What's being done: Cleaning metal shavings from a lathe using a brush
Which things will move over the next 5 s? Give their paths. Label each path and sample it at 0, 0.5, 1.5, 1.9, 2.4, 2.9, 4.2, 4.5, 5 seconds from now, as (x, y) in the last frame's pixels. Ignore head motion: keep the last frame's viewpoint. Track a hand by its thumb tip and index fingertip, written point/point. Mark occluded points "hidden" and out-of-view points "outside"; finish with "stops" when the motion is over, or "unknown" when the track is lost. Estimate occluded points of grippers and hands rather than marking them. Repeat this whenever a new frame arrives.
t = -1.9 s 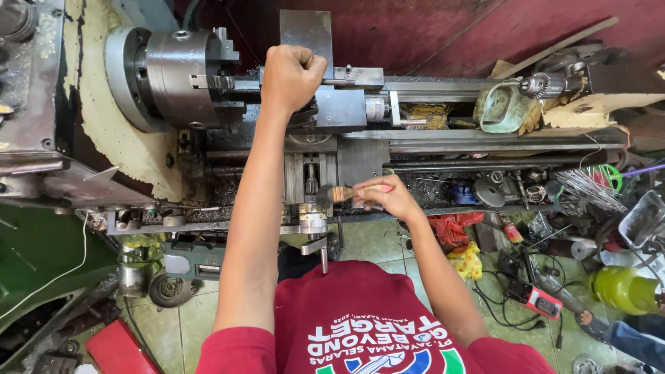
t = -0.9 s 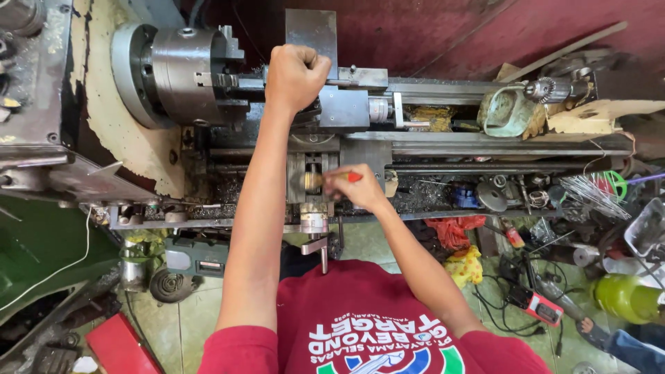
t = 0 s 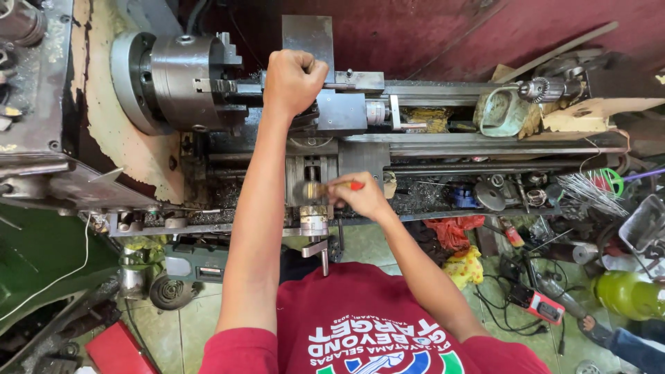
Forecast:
red-handled paintbrush: (327, 189) (330, 180) (342, 177) (342, 177) (350, 177) (354, 199) (357, 178) (360, 204) (359, 197)
right hand: (332, 190)/(325, 187) (333, 183)/(327, 180) (341, 182)/(340, 179) (340, 183)/(336, 172) (348, 181)/(346, 171) (349, 205)/(344, 196) (358, 178)/(352, 185) (365, 202)/(361, 214) (364, 196)/(358, 207)

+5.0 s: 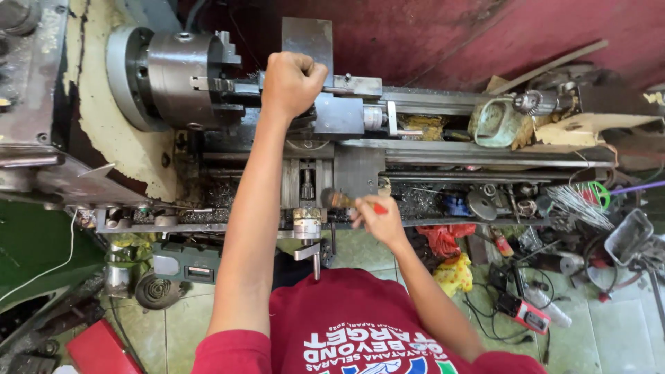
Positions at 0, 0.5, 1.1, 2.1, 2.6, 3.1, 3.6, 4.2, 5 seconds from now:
red-handled paintbrush: (353, 203) (355, 181) (355, 178) (355, 178) (353, 169) (353, 178) (351, 181) (348, 173) (348, 179)
right hand: (359, 202)/(352, 212) (357, 182)/(348, 178) (356, 176)/(349, 172) (358, 177)/(350, 175) (361, 166)/(351, 167) (356, 175)/(348, 180) (353, 174)/(346, 182) (353, 167)/(344, 173) (352, 178)/(344, 180)

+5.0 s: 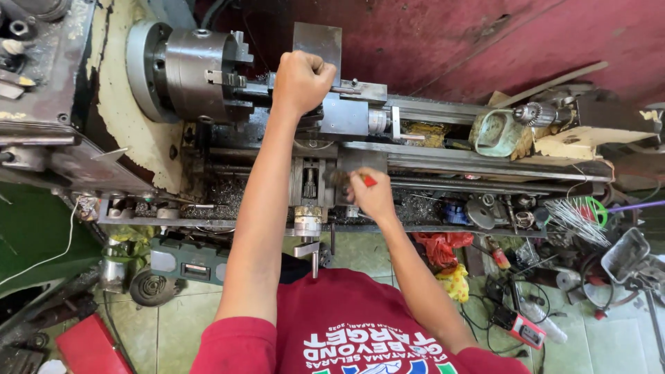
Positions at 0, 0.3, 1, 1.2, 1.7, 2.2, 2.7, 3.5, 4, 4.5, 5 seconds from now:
red-handled paintbrush: (350, 179) (351, 186) (352, 171) (348, 195) (338, 190) (341, 192) (348, 186) (355, 170) (355, 176) (356, 184) (357, 186)
right hand: (355, 178)/(346, 180) (357, 182)/(349, 186) (357, 168)/(349, 169) (351, 190)/(346, 202) (338, 184)/(352, 195) (340, 190)/(344, 203) (353, 182)/(350, 196) (359, 165)/(352, 172) (362, 169)/(354, 178) (361, 177)/(356, 188) (362, 180)/(353, 186)

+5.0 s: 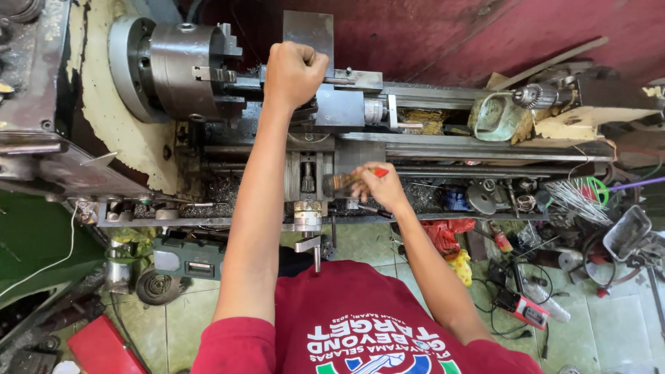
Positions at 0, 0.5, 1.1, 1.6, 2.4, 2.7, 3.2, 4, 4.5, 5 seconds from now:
red-handled paintbrush: (355, 178) (355, 185) (353, 185) (353, 189) (351, 162) (351, 187) (352, 178) (351, 185) (351, 189) (350, 193)
right hand: (360, 172)/(351, 179) (362, 181)/(353, 188) (358, 178)/(351, 185) (358, 183)/(351, 192) (357, 157)/(349, 160) (357, 182)/(348, 189) (358, 172)/(352, 183) (353, 173)/(350, 187) (356, 180)/(348, 190) (353, 188)/(349, 200)

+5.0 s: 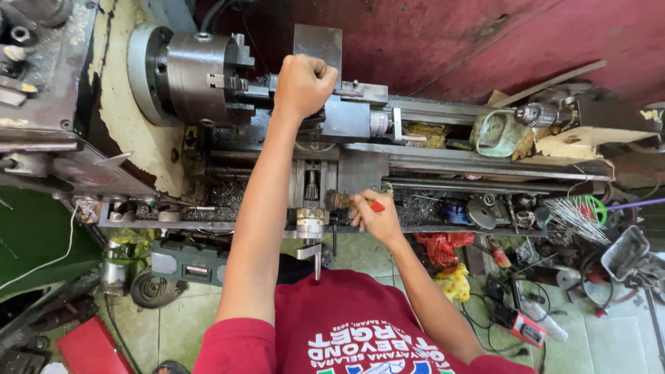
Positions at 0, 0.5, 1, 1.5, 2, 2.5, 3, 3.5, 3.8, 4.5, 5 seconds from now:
red-handled paintbrush: (353, 202) (352, 194) (351, 182) (352, 177) (348, 177) (353, 180) (356, 183) (356, 194) (355, 197) (353, 210) (357, 211)
right hand: (357, 197)/(352, 209) (358, 189)/(353, 200) (353, 179)/(348, 189) (355, 171)/(348, 179) (351, 175)/(345, 178) (356, 175)/(350, 188) (359, 179)/(354, 192) (358, 191)/(358, 208) (358, 194)/(357, 208) (357, 208)/(353, 220) (361, 207)/(355, 217)

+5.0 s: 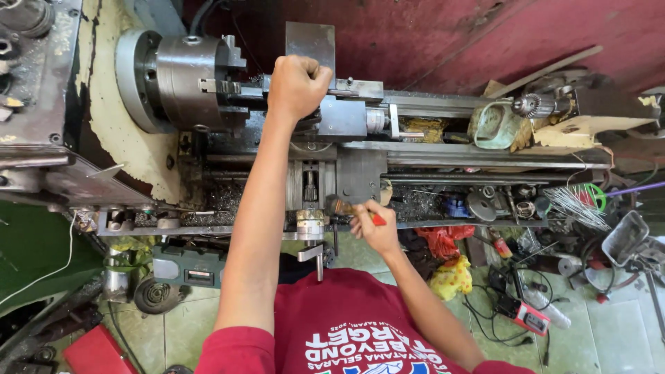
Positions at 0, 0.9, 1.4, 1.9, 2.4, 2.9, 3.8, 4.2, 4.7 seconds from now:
red-handled paintbrush: (355, 211) (358, 178) (358, 172) (360, 175) (352, 203) (304, 213) (319, 185) (319, 185) (309, 190)
right hand: (360, 207)/(354, 217) (363, 170)/(356, 177) (364, 164)/(357, 170) (366, 167)/(359, 173) (344, 198)/(345, 215) (304, 208)/(307, 221) (327, 177)/(317, 187) (329, 181)/(321, 191) (313, 185)/(313, 200)

